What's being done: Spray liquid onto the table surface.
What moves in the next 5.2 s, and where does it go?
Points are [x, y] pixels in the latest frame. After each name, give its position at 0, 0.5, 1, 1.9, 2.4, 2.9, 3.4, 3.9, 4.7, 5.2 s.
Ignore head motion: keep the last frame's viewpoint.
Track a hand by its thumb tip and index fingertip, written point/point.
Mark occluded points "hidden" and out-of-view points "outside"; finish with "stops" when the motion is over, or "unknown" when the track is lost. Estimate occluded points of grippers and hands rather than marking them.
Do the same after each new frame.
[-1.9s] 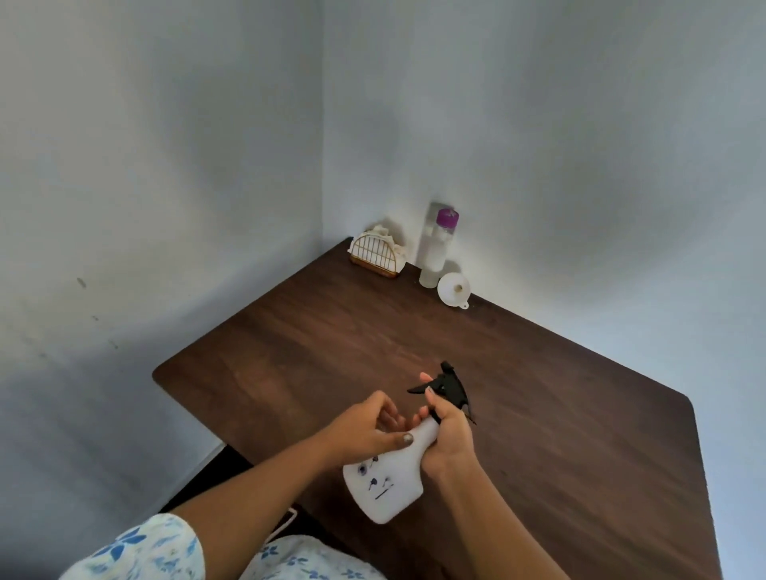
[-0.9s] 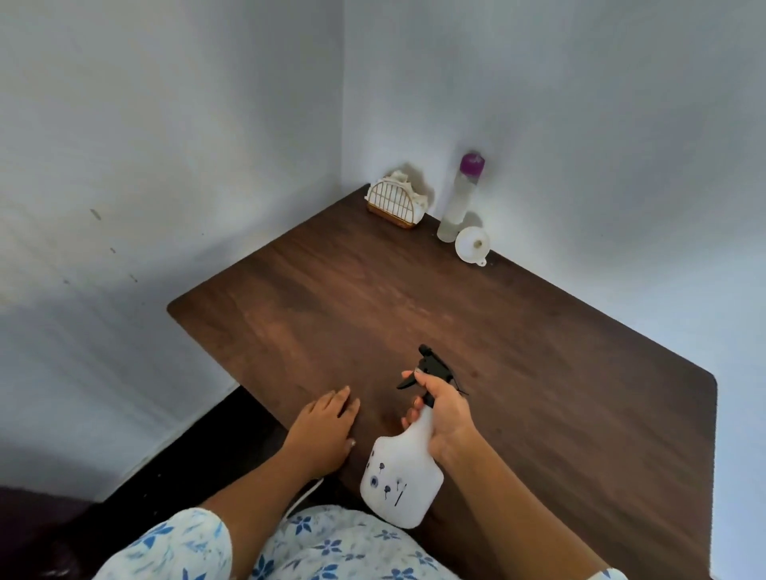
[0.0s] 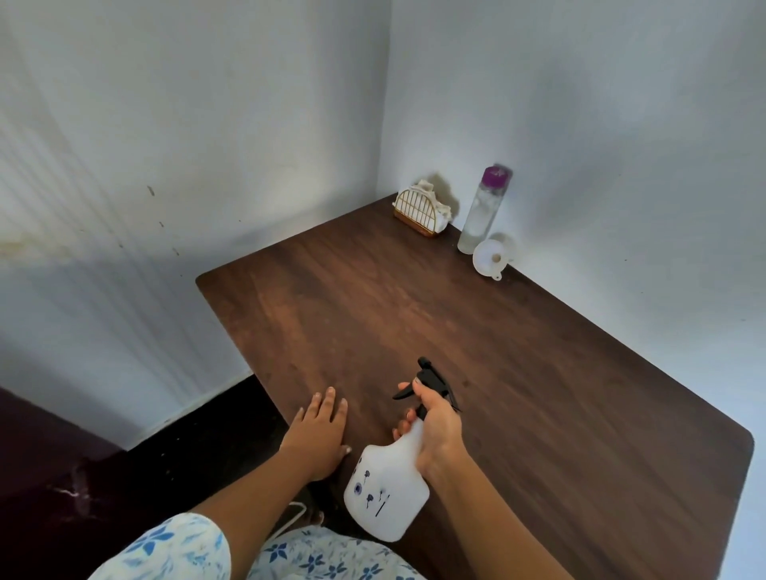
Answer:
white spray bottle with black nozzle: [395, 474] [395, 476] [397, 478] outside [467, 578] [497, 494] [494, 369] [532, 312] [551, 289] [552, 283]
left hand: [349, 442]/[343, 393] [346, 448]/[343, 393] [343, 451]/[344, 393] [416, 481]/[413, 427] [412, 490]/[413, 433] [412, 477]/[414, 420] [493, 391]/[506, 330] [528, 327]/[533, 284] [533, 294]/[545, 266] [505, 286]/[523, 268]
right hand: [410, 385]/[395, 391] [418, 400]/[407, 401] [428, 412]/[421, 407] [531, 534]/[520, 524] [527, 521]/[510, 501] [527, 429]/[526, 416] [493, 310]/[510, 313] [545, 295]/[552, 287] [562, 282]/[574, 268] [523, 281]/[564, 285]

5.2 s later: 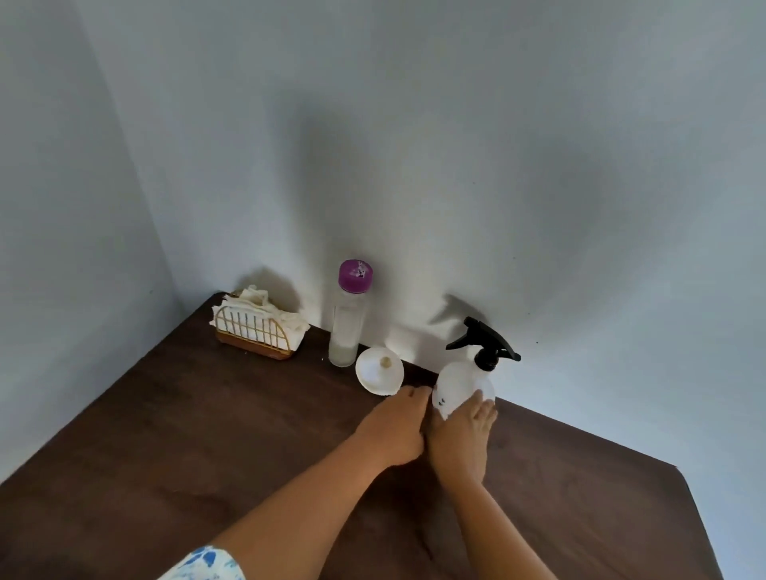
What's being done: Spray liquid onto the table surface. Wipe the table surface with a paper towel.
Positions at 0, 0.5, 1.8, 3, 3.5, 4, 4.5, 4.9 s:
white paper towel: hidden hidden [250, 294] [233, 372] [244, 543] [159, 576] [241, 472] [90, 522]
left hand: [421, 428]/[431, 386] [268, 524]/[262, 438] [200, 461]/[210, 419] [155, 448]/[182, 411] outside/[110, 542] outside outside outside
right hand: [438, 406]/[483, 391] [273, 470]/[278, 435] [254, 293]/[259, 288] [233, 362]/[250, 350] [250, 555]/[249, 532] outside [190, 542]/[235, 462] outside/[79, 520]

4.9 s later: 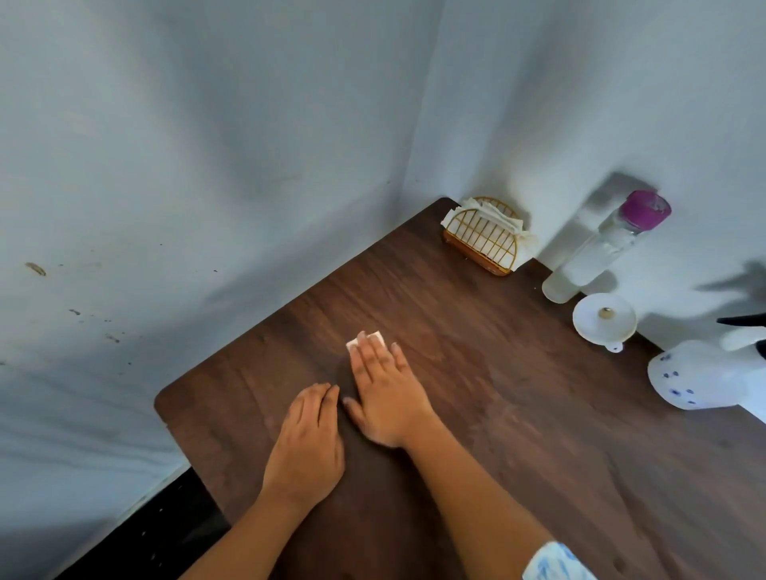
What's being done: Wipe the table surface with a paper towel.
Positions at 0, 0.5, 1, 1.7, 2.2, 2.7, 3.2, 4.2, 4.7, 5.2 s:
white paper towel: [365, 341] [390, 399] [453, 325] [481, 310] [375, 359] [446, 457] [580, 445] [462, 516] outside [707, 508]
left hand: [334, 423]/[330, 395] [307, 439]/[308, 410] [266, 454]/[263, 428] [272, 451]/[261, 424] [300, 447]/[282, 421] [318, 464]/[307, 431] [313, 471]/[304, 436] [421, 556]/[392, 510] outside/[427, 546] outside/[436, 556]
right hand: [346, 389]/[357, 337] [354, 469]/[377, 403] [413, 353]/[447, 320] [438, 339]/[477, 306] [343, 411]/[366, 356] [393, 519]/[432, 453] [531, 464]/[574, 434] outside/[442, 514] outside [662, 543]/[689, 492]

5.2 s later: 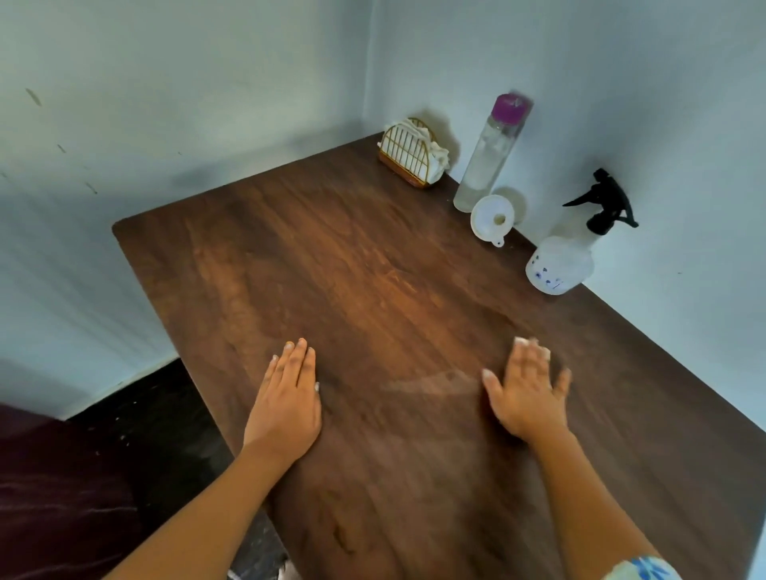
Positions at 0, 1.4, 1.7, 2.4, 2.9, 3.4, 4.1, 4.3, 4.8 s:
white paper towel: [530, 346] [440, 350] [448, 261] [583, 344] [406, 435] [508, 505] [533, 471] [500, 394] [534, 556]
left hand: [316, 379]/[304, 350] [313, 383]/[303, 359] [331, 375]/[322, 361] [368, 400]/[350, 371] [357, 461]/[343, 418] [374, 492]/[359, 445] [394, 526]/[388, 481] [394, 524]/[390, 476] [409, 543]/[405, 484]
right hand: [489, 368]/[525, 340] [394, 382]/[432, 346] [412, 284]/[439, 258] [536, 357]/[573, 333] [387, 497]/[390, 426] outside/[492, 513] [498, 547]/[513, 464] [476, 442]/[489, 386] outside/[509, 566]

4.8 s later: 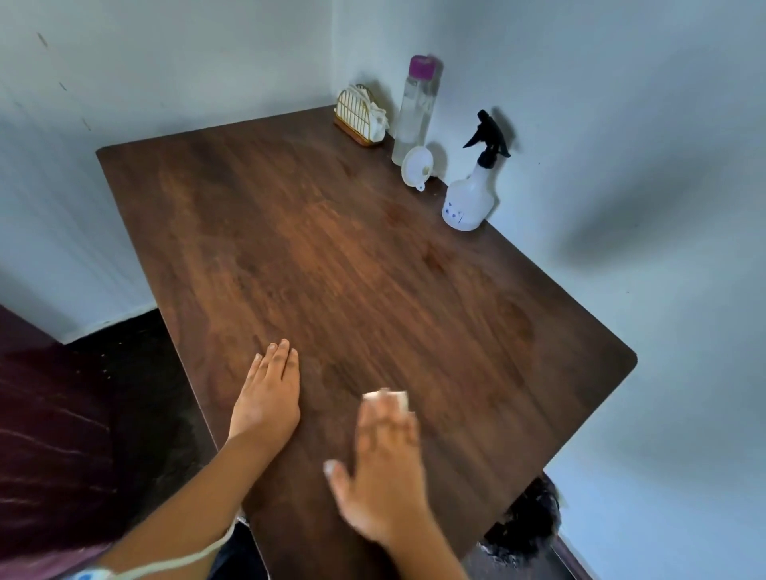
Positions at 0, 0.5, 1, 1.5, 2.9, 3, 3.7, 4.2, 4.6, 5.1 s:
white paper towel: [387, 398] [401, 382] [311, 329] [423, 298] [282, 157] [290, 151] [260, 151] [302, 314] [498, 521] outside
left hand: [284, 374]/[289, 334] [281, 397]/[291, 356] [268, 366]/[271, 324] [293, 316]/[297, 311] [279, 158]/[292, 159] [286, 150]/[290, 152] [244, 154]/[258, 145] [295, 328]/[297, 312] [498, 556]/[507, 535] outside/[633, 567]
right hand: [328, 469]/[369, 409] [347, 426]/[391, 377] [281, 375]/[300, 325] [378, 313]/[419, 292] [263, 152]/[272, 149] [277, 158]/[282, 142] [265, 154]/[283, 158] [313, 322]/[316, 305] [526, 563]/[509, 546] outside

